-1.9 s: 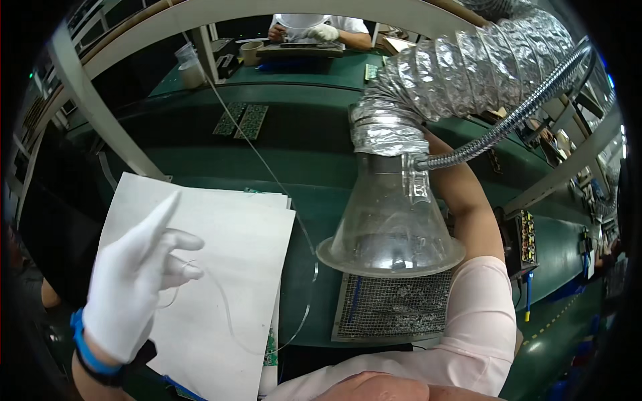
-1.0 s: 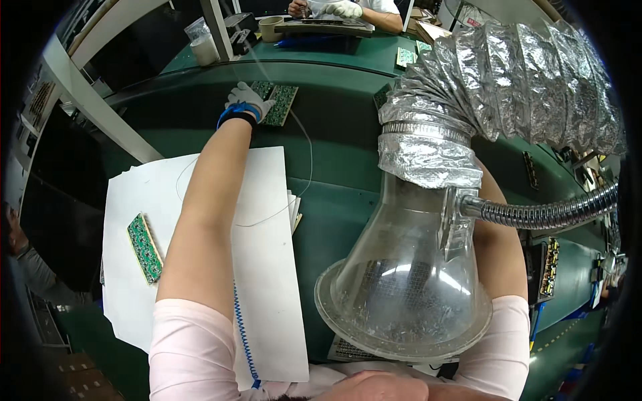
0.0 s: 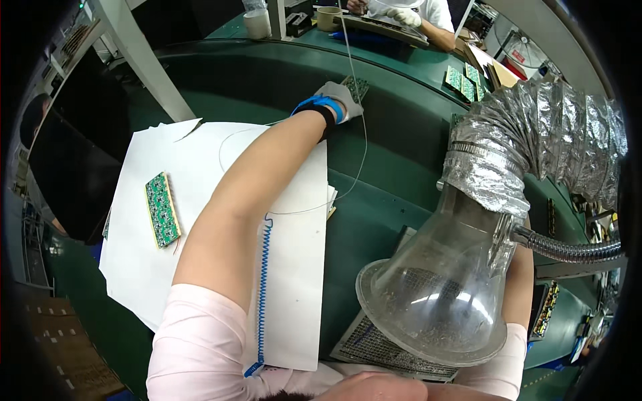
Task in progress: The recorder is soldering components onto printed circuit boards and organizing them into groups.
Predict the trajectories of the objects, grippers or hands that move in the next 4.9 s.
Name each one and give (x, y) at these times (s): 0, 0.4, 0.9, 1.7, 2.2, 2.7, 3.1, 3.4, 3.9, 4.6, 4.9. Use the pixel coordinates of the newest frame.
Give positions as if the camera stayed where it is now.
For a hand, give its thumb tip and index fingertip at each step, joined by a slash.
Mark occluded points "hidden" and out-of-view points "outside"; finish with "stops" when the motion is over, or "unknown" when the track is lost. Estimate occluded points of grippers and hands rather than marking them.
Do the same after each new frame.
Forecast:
green circuit board panel: hidden hidden hidden (487, 392) (249, 273) (249, 168) (178, 212) stops
green circuit board panel: hidden hidden hidden (472, 397) (280, 311) (151, 211) stops
green circuit board panel: (358, 92) (153, 111) hidden hidden (74, 272) (126, 199) (116, 176) (89, 222) (101, 232) (127, 178) (128, 181)
green circuit board panel: (348, 86) (265, 67) (96, 95) hidden (73, 255) (125, 185) (116, 166) (88, 215) (100, 228) (122, 174) (122, 175)
large white paper sheet: (251, 246) (251, 246) (251, 246) (251, 246) (251, 246) (251, 246) (251, 246) (214, 239) (205, 256) (198, 269) (198, 269)
thin solder wire: (331, 204) (312, 296) (322, 274) (190, 308) (156, 271) (175, 246) (182, 256) (155, 262) (179, 277) (201, 268) (195, 285)
left hand: (367, 107)/(336, 96) (296, 18)/(299, 36) (147, 10)/(198, 12) unknown
right hand: (483, 216)/(482, 179) (480, 228)/(479, 200) (503, 133)/(502, 129) (468, 384)/(517, 319) (243, 309)/(264, 256) (224, 196)/(259, 170) (191, 233)/(204, 191) (301, 309)/(277, 280) (272, 352)/(253, 328) (194, 261)/(168, 216) (190, 256)/(171, 215)

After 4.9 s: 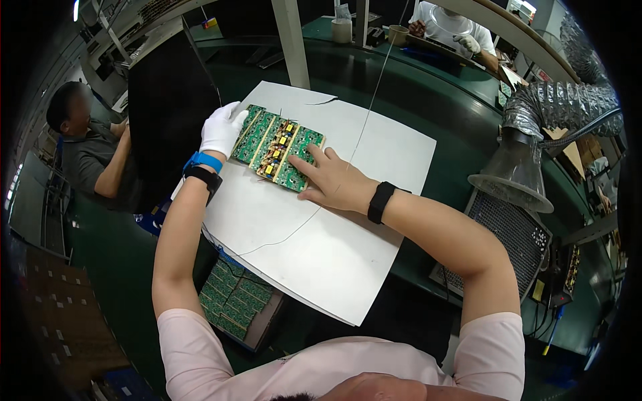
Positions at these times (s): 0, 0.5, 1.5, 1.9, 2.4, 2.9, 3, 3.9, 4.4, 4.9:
green circuit board panel: (300, 158) (316, 160) (317, 162) (311, 142) (314, 145) (340, 163) (351, 172) (505, 268) stops
green circuit board panel: (276, 148) (276, 150) (288, 152) (288, 134) stops
green circuit board panel: (256, 137) (256, 137) (268, 142) (266, 127) stops
thin solder wire: (281, 241) (284, 250) (281, 248) (285, 251) (283, 239) (305, 256) (310, 262) (388, 273) (408, 281) hidden
left hand: (255, 116)/(240, 106) (280, 155)/(258, 158) (264, 183)/(243, 170) (265, 156)/(241, 156) (265, 158)/(244, 155) (204, 236)/(201, 227) (204, 274)/(207, 264) (315, 285)/(317, 274) (369, 303)/(369, 295) (286, 322)/(277, 318)
right hand: (303, 197)/(292, 158) (317, 197)/(310, 161) (313, 201)/(288, 167) (301, 173)/(283, 144) (311, 180)/(302, 149) (340, 198)/(326, 171) (363, 201)/(353, 175) (501, 287)/(513, 253) (504, 330)/(522, 301) (387, 386)/(388, 380)

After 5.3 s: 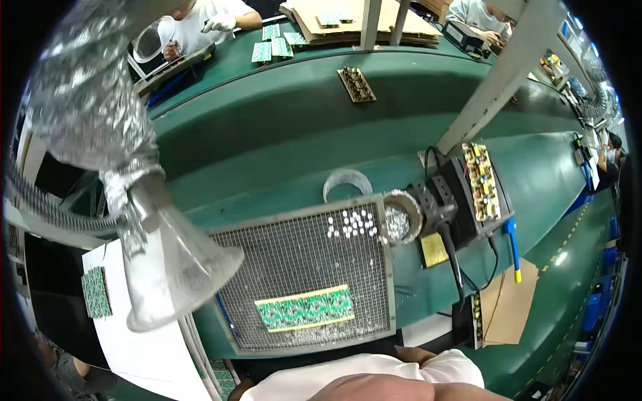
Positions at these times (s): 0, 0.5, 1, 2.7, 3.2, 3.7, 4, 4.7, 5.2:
thin solder wire: hidden hidden (281, 334) outside (372, 366) (354, 352) (351, 349) (337, 348) (301, 323)
left hand: (258, 328)/(254, 329) (266, 327)/(265, 329) (263, 357)/(267, 360) outside outside/(216, 397) (264, 392)/(261, 387) (261, 380)/(262, 378) (344, 366)/(327, 329) (292, 323)/(288, 319)
right hand: (396, 346)/(393, 341) (395, 313)/(395, 309) (445, 316)/(444, 316) (567, 282)/(567, 271) (453, 333)/(451, 332) (400, 341)/(393, 343) (394, 341)/(388, 340) (353, 343)/(349, 342) (433, 286)/(432, 263)

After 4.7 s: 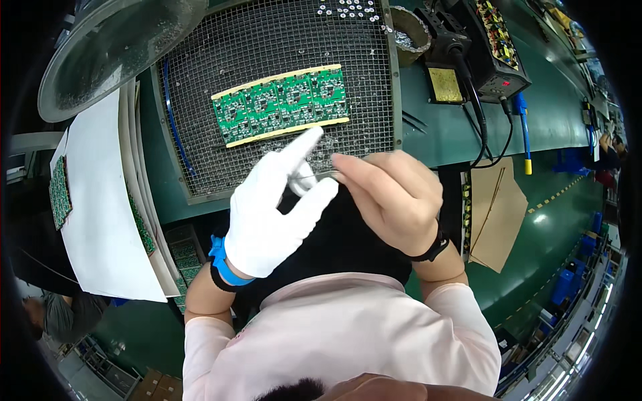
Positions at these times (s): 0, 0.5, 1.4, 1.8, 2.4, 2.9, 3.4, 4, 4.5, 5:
thin solder wire: (323, 174) (274, 140) (214, 147) (176, 144) (176, 144) (310, 141) (298, 143) stops
black-handled soldering iron: (464, 76) (464, 76) (425, 116) (409, 106) (410, 104) (409, 135) (388, 174) (371, 174) stops
left hand: (332, 207)/(310, 139) (261, 142)/(256, 130) (201, 146)/(198, 139) (169, 154)/(177, 150) (166, 155)/(174, 153) (273, 164)/(279, 157) (270, 166)/(282, 155) (271, 160)/(283, 152) stops
right hand: (345, 172)/(341, 161) (449, 121)/(445, 99) (416, 150)/(425, 128) (387, 136)/(396, 112) (395, 131)/(398, 109) (406, 168)/(418, 135) (388, 185)/(400, 176) (362, 191)/(377, 176) stops

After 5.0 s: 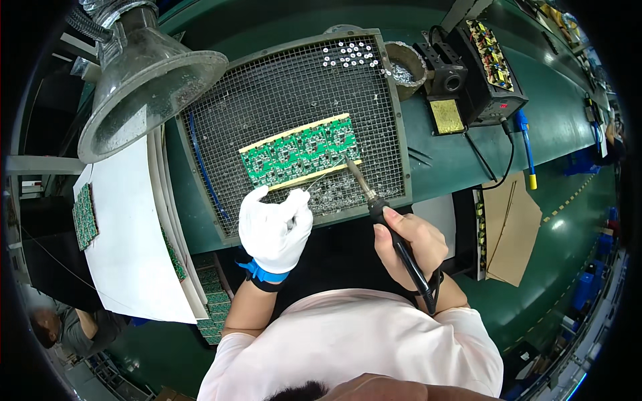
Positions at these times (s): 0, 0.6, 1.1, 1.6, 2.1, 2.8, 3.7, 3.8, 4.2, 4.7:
black-handled soldering iron: (379, 211) (376, 213) (412, 200) (479, 120) (466, 107) stops
left hand: (297, 203)/(305, 192) (299, 196)/(304, 187) (295, 190)/(294, 184) stops
right hand: (376, 225)/(387, 213) (371, 228)/(385, 216) (415, 210)/(424, 200) (474, 127)/(478, 113) (435, 144)/(442, 121) (459, 119)/(446, 106) (424, 149)/(437, 116) (424, 149)/(437, 115) (427, 145)/(432, 111) (432, 140)/(435, 107)

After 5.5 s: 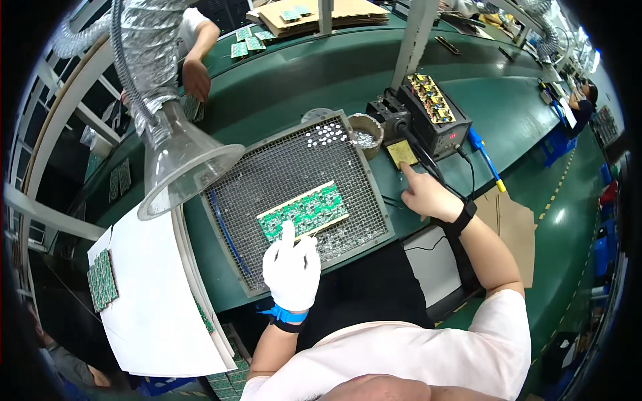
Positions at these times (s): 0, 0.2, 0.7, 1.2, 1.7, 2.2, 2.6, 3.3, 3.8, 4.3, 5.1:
black-handled soldering iron: (414, 145) (414, 145) (414, 145) (415, 137) (412, 181) (381, 234) (371, 240) (367, 244) (366, 243) (421, 183) (413, 140)
right hand: (405, 195)/(401, 168) (401, 196)/(396, 174) (394, 209)/(385, 188) (424, 142)/(422, 132) (427, 193)/(427, 177) (388, 242)/(390, 231) (376, 251)/(382, 240) (368, 259)/(377, 248) (369, 254)/(379, 245) (422, 195)/(424, 181) (413, 146)/(404, 139)

